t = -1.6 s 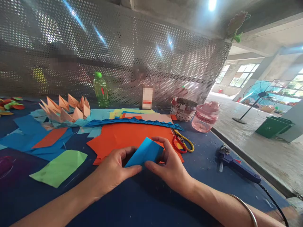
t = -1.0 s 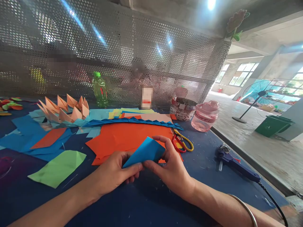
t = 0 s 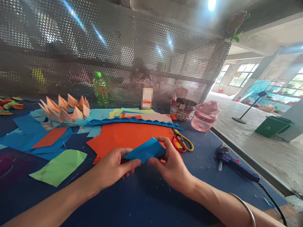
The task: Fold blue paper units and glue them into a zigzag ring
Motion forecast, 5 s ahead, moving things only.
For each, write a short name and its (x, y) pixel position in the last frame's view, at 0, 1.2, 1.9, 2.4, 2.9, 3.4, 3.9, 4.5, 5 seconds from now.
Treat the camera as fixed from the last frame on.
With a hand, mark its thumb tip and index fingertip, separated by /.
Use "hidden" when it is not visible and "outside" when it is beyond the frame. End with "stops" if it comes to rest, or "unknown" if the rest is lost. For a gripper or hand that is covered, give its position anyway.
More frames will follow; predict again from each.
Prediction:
blue origami paper: (146, 151) (145, 148) (150, 152) (137, 149) (140, 149) (141, 150) (142, 149) (143, 148) (144, 149)
left hand: (146, 160)/(137, 166) (151, 169)/(152, 163) (145, 154)/(146, 155) (139, 150)/(141, 154) (143, 155)/(142, 155) (146, 161)/(144, 158) (145, 159)/(143, 156) (147, 162)/(144, 159) (148, 165)/(143, 161)
right hand: (150, 160)/(154, 143) (149, 157)/(151, 147) (147, 158)/(151, 148) (152, 159)/(145, 155) (145, 164)/(149, 164) (148, 162)/(152, 164) (146, 163)/(151, 152) (148, 161)/(153, 150) (148, 162)/(155, 152)

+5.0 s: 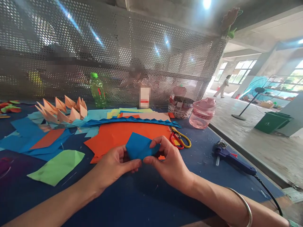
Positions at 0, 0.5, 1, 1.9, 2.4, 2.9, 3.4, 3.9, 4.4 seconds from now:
blue origami paper: (141, 146) (141, 145) (141, 144) (143, 142) (135, 141) (138, 145) (141, 147) stops
left hand: (144, 162)/(140, 159) (144, 163)/(145, 149) (140, 157)/(142, 144) (137, 151)/(139, 140) (136, 148)/(135, 151) (136, 149)/(139, 150) (142, 157)/(142, 157) (145, 162)/(146, 160) (145, 161)/(143, 164)
right hand: (144, 159)/(151, 149) (145, 159)/(151, 149) (146, 156)/(150, 147) (146, 157)/(149, 149) (151, 158)/(141, 152) (146, 160)/(139, 157) (144, 158)/(146, 161) (146, 157)/(151, 160) (145, 158)/(151, 157)

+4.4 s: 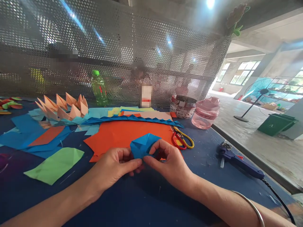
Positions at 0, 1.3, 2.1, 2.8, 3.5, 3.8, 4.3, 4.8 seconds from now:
blue origami paper: (144, 146) (144, 146) (140, 148) (138, 156) (137, 149) stops
left hand: (146, 161)/(144, 164) (143, 159)/(138, 163) (135, 145)/(135, 151) (138, 150)/(140, 149) (135, 148)/(140, 144) (139, 151)/(143, 145) (144, 161)/(146, 147) (143, 158)/(144, 148)
right hand: (146, 158)/(152, 157) (151, 156)/(151, 145) (153, 158)/(142, 159) (155, 159)/(142, 157) (149, 157)/(144, 157) (146, 159)/(147, 158) (147, 160)/(151, 163) (145, 159)/(151, 145)

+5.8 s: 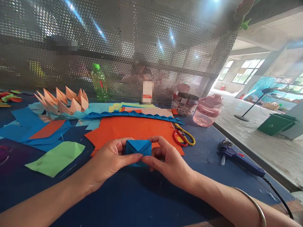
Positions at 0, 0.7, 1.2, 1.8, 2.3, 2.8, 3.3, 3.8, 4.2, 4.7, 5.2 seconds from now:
blue origami paper: (139, 149) (136, 147) (135, 148) (137, 148) (139, 149) (142, 142) stops
left hand: (146, 155)/(145, 150) (143, 150)/(142, 146) (143, 151)/(141, 146) (143, 155)/(141, 149) (145, 157)/(143, 150) (146, 153)/(144, 158) (145, 155)/(142, 157) (145, 157)/(144, 156) (146, 159)/(141, 160) stops
right hand: (143, 157)/(147, 145) (147, 150)/(146, 162) (147, 152)/(147, 162) (143, 162)/(148, 169) (143, 163)/(148, 168) (146, 156)/(146, 160) (145, 156)/(145, 160) (145, 155)/(146, 166) stops

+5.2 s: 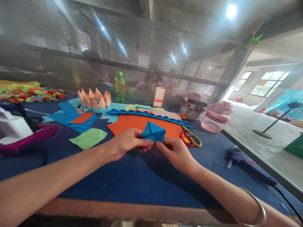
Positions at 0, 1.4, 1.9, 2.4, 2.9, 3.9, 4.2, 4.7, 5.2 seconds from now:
blue origami paper: (153, 133) (156, 130) (153, 132) (153, 133) (154, 132) (157, 131) (152, 138) (154, 139) (155, 140)
left hand: (155, 143)/(152, 146) (153, 137)/(146, 142) (156, 142)/(152, 148) (156, 142)/(152, 148) (152, 140)/(146, 146) (153, 138)/(151, 140) (149, 128)/(149, 128) (155, 148)/(157, 143) (154, 143)/(154, 146)
right hand: (155, 143)/(155, 153) (157, 138)/(162, 150) (156, 142)/(159, 152) (157, 141)/(159, 151) (157, 140)/(159, 149) (162, 137)/(162, 143) (161, 141)/(163, 147) (163, 134)/(162, 138) (165, 133)/(163, 136)

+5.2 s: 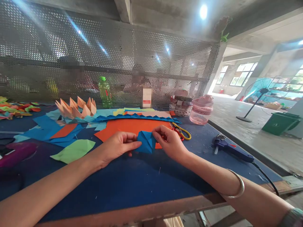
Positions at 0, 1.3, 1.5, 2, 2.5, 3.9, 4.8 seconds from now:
blue origami paper: (146, 141) (146, 136) (146, 134) (148, 132) stops
left hand: (144, 145)/(145, 147) (146, 146)/(147, 146) (146, 146)/(147, 148) (145, 140)/(148, 142) stops
right hand: (154, 133)/(153, 136) (150, 142)/(150, 144) (150, 142)/(150, 144) (150, 141)/(149, 140) (151, 140)/(149, 140) (150, 142)/(144, 143) (150, 144)/(144, 145)

